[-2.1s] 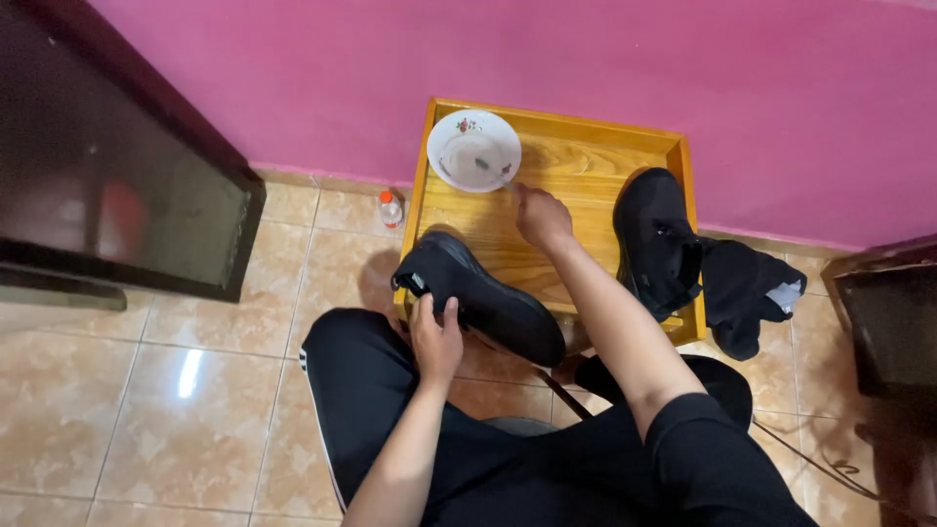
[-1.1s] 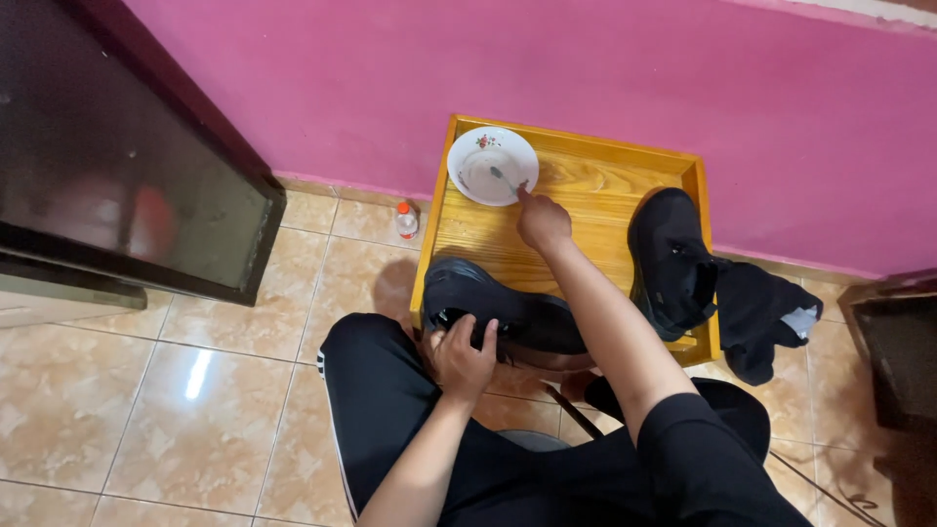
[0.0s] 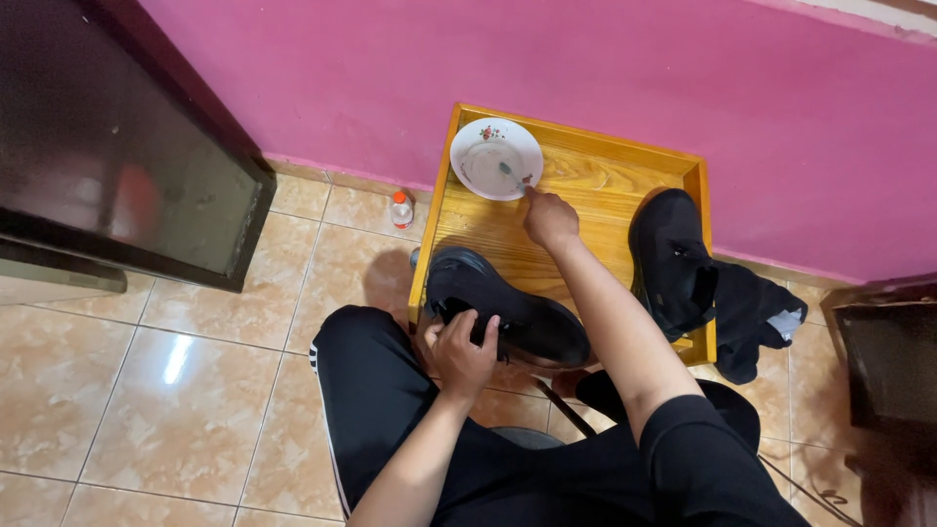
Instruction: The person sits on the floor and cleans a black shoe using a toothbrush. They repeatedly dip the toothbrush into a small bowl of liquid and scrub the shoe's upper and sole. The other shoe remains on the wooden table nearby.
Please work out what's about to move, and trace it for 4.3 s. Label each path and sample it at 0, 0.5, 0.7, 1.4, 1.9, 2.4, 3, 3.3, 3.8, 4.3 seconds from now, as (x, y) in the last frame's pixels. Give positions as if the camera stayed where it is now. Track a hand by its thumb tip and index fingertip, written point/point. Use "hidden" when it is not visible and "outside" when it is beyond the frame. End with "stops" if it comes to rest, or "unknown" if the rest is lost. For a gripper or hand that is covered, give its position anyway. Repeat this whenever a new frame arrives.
toothbrush with teal bristles: (520, 180) (519, 180) (525, 179) (532, 180) (537, 175) (545, 167) (554, 143) (525, 164) (528, 146) (518, 169)
right hand: (534, 215)/(526, 193) (534, 214)/(527, 192) (540, 208)/(532, 190) (556, 212)/(543, 191) (563, 210)/(548, 185) (571, 205)/(555, 179) (569, 199)/(566, 165) (549, 210)/(536, 177) (545, 201)/(540, 162) (539, 210)/(527, 180)

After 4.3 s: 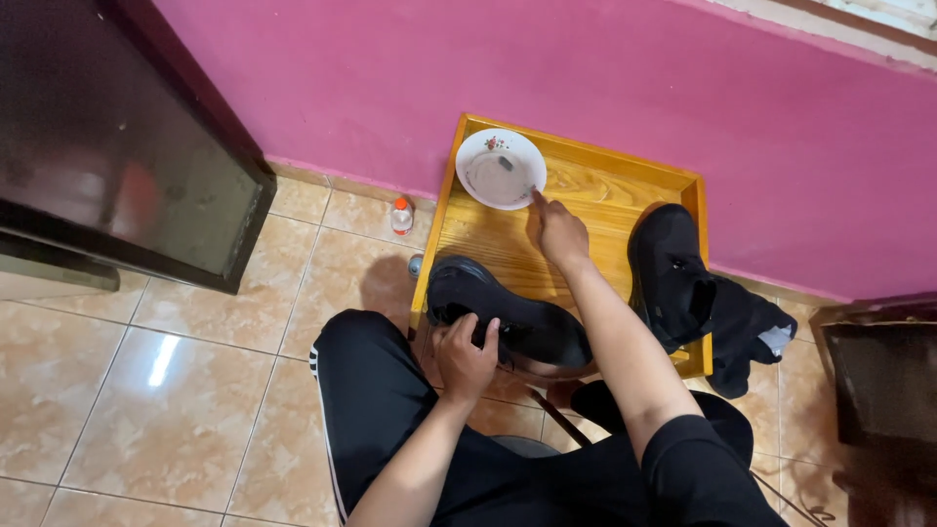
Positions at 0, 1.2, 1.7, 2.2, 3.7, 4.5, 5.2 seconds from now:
toothbrush with teal bristles: (523, 180) (565, 164) (547, 165) (524, 186) (525, 190) (523, 177) (548, 155)
right hand: (543, 220)/(531, 191) (584, 207)/(577, 183) (570, 207)/(562, 187) (543, 216)/(532, 196) (542, 213)/(534, 199) (540, 209)/(534, 190) (560, 209)/(557, 177)

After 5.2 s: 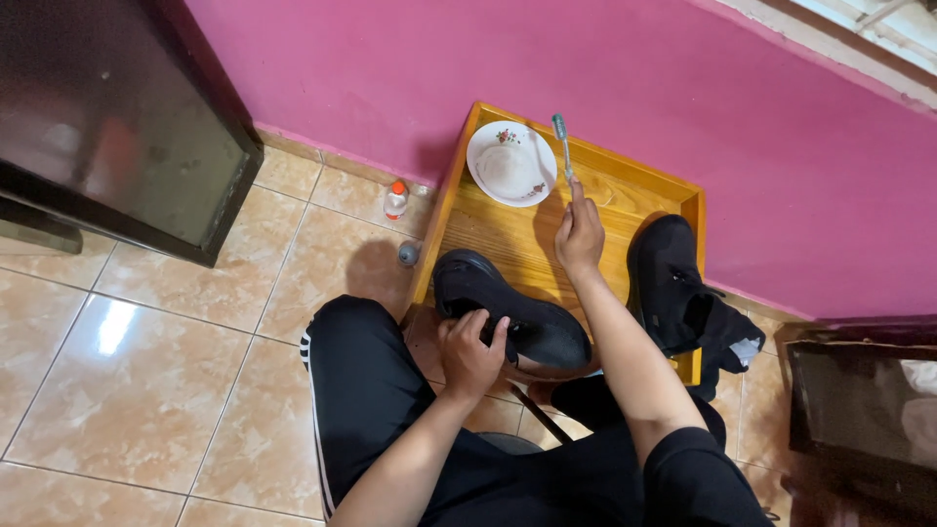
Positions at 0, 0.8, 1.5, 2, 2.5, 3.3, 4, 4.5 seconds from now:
black lace-up sneaker: (509, 310) (510, 311) (510, 310) (512, 315) (517, 296) (543, 309) stops
toothbrush with teal bristles: (567, 154) (551, 156) (536, 182) (571, 179) (619, 332) (543, 357) (534, 348) (526, 346)
left hand: (507, 321)/(491, 317) (507, 323)/(490, 316) (508, 318)/(489, 310) (504, 317)/(491, 344) (510, 338)/(510, 322) (476, 334)/(506, 368) (470, 329)/(513, 353) (471, 331)/(514, 339)
right hand: (572, 209)/(573, 177) (558, 214)/(558, 181) (549, 222)/(544, 193) (579, 230)/(578, 193) (615, 380)/(626, 348) (561, 393)/(554, 356) (561, 402)/(546, 375) (556, 397)/(540, 372)

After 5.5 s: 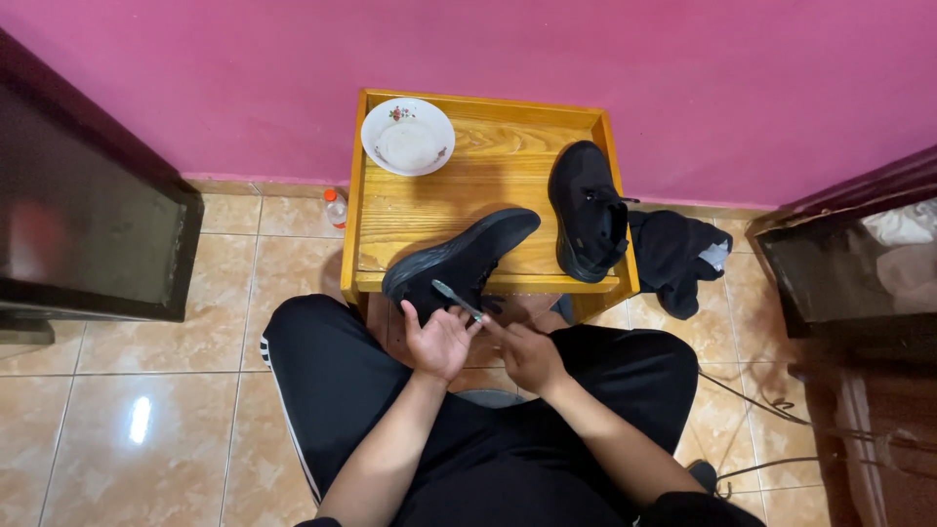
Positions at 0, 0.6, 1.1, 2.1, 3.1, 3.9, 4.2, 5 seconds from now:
toothbrush with teal bristles: (463, 303) (514, 268) (513, 262) (506, 268) (479, 290) (462, 302) (479, 291) (505, 265)
left hand: (400, 301)/(448, 301) (402, 302)/(451, 284) (401, 301)/(449, 287) (401, 301)/(449, 280) (400, 299)/(454, 273) (404, 296)/(449, 301) (403, 298)/(454, 277) (403, 296)/(450, 281)
right hand: (507, 341)/(482, 324) (534, 303)/(523, 310) (533, 305)/(521, 277) (526, 310)/(511, 300) (510, 325)/(495, 305) (502, 336)/(486, 337) (514, 326)/(510, 335) (526, 309)/(511, 288)

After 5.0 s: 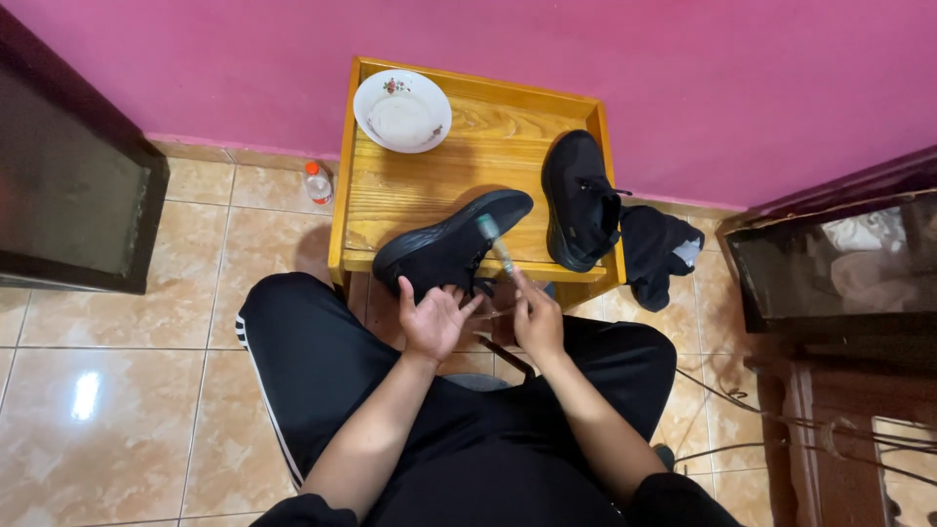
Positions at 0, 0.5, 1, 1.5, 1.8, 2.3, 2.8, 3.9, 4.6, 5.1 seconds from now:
toothbrush with teal bristles: (502, 250) (499, 252) (476, 267) (469, 279) (453, 286) (459, 290) (467, 285) (500, 255) (489, 268) (494, 258)
left hand: (399, 277)/(447, 265) (400, 279)/(440, 275) (395, 280)/(446, 258) (393, 276)/(444, 268) (400, 278)/(444, 289) (397, 276)/(453, 263) (392, 275)/(440, 277) (395, 279)/(440, 271) (392, 283)/(446, 264) (395, 282)/(435, 296)
right hand: (521, 296)/(507, 274) (522, 295)/(512, 303) (498, 294)/(486, 299) (498, 312)/(485, 316) (495, 322)/(481, 332) (496, 325)/(495, 340) (503, 322)/(501, 338) (523, 297)/(510, 275) (514, 297)/(504, 304) (518, 296)/(508, 295)

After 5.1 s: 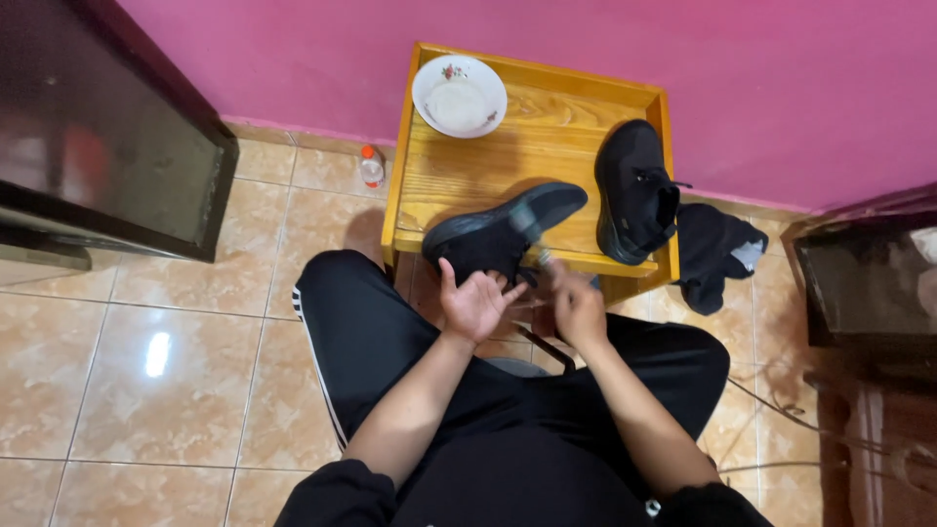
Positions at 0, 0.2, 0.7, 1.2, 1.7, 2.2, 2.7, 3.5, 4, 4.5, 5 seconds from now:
black lace-up sneaker: (499, 234) (499, 232) (499, 232) (504, 229) (501, 234) (532, 229) (535, 231) (539, 236) (540, 238) (496, 242) (510, 236)
toothbrush with teal bristles: (537, 243) (507, 261) (508, 261) (518, 260) (549, 255) (573, 261) (586, 262) (579, 251) (578, 254) (579, 247) (553, 243)
left hand: (439, 262)/(476, 278) (430, 253)/(478, 268) (435, 252)/(494, 246) (446, 246)/(499, 239) (498, 242)/(500, 242) (544, 242)/(525, 256) (546, 244)/(531, 256) (549, 257)/(533, 271) (547, 256)/(534, 267) (480, 264)/(490, 270) (459, 255)/(498, 273)
right hand: (560, 283)/(549, 280) (537, 292)/(524, 295) (540, 302)/(536, 310) (546, 306)/(531, 284) (558, 300)/(554, 289) (590, 306)/(583, 323) (593, 305)/(583, 312) (586, 297)/(584, 276) (587, 301)/(586, 274) (574, 298)/(576, 271) (555, 293)/(553, 273)

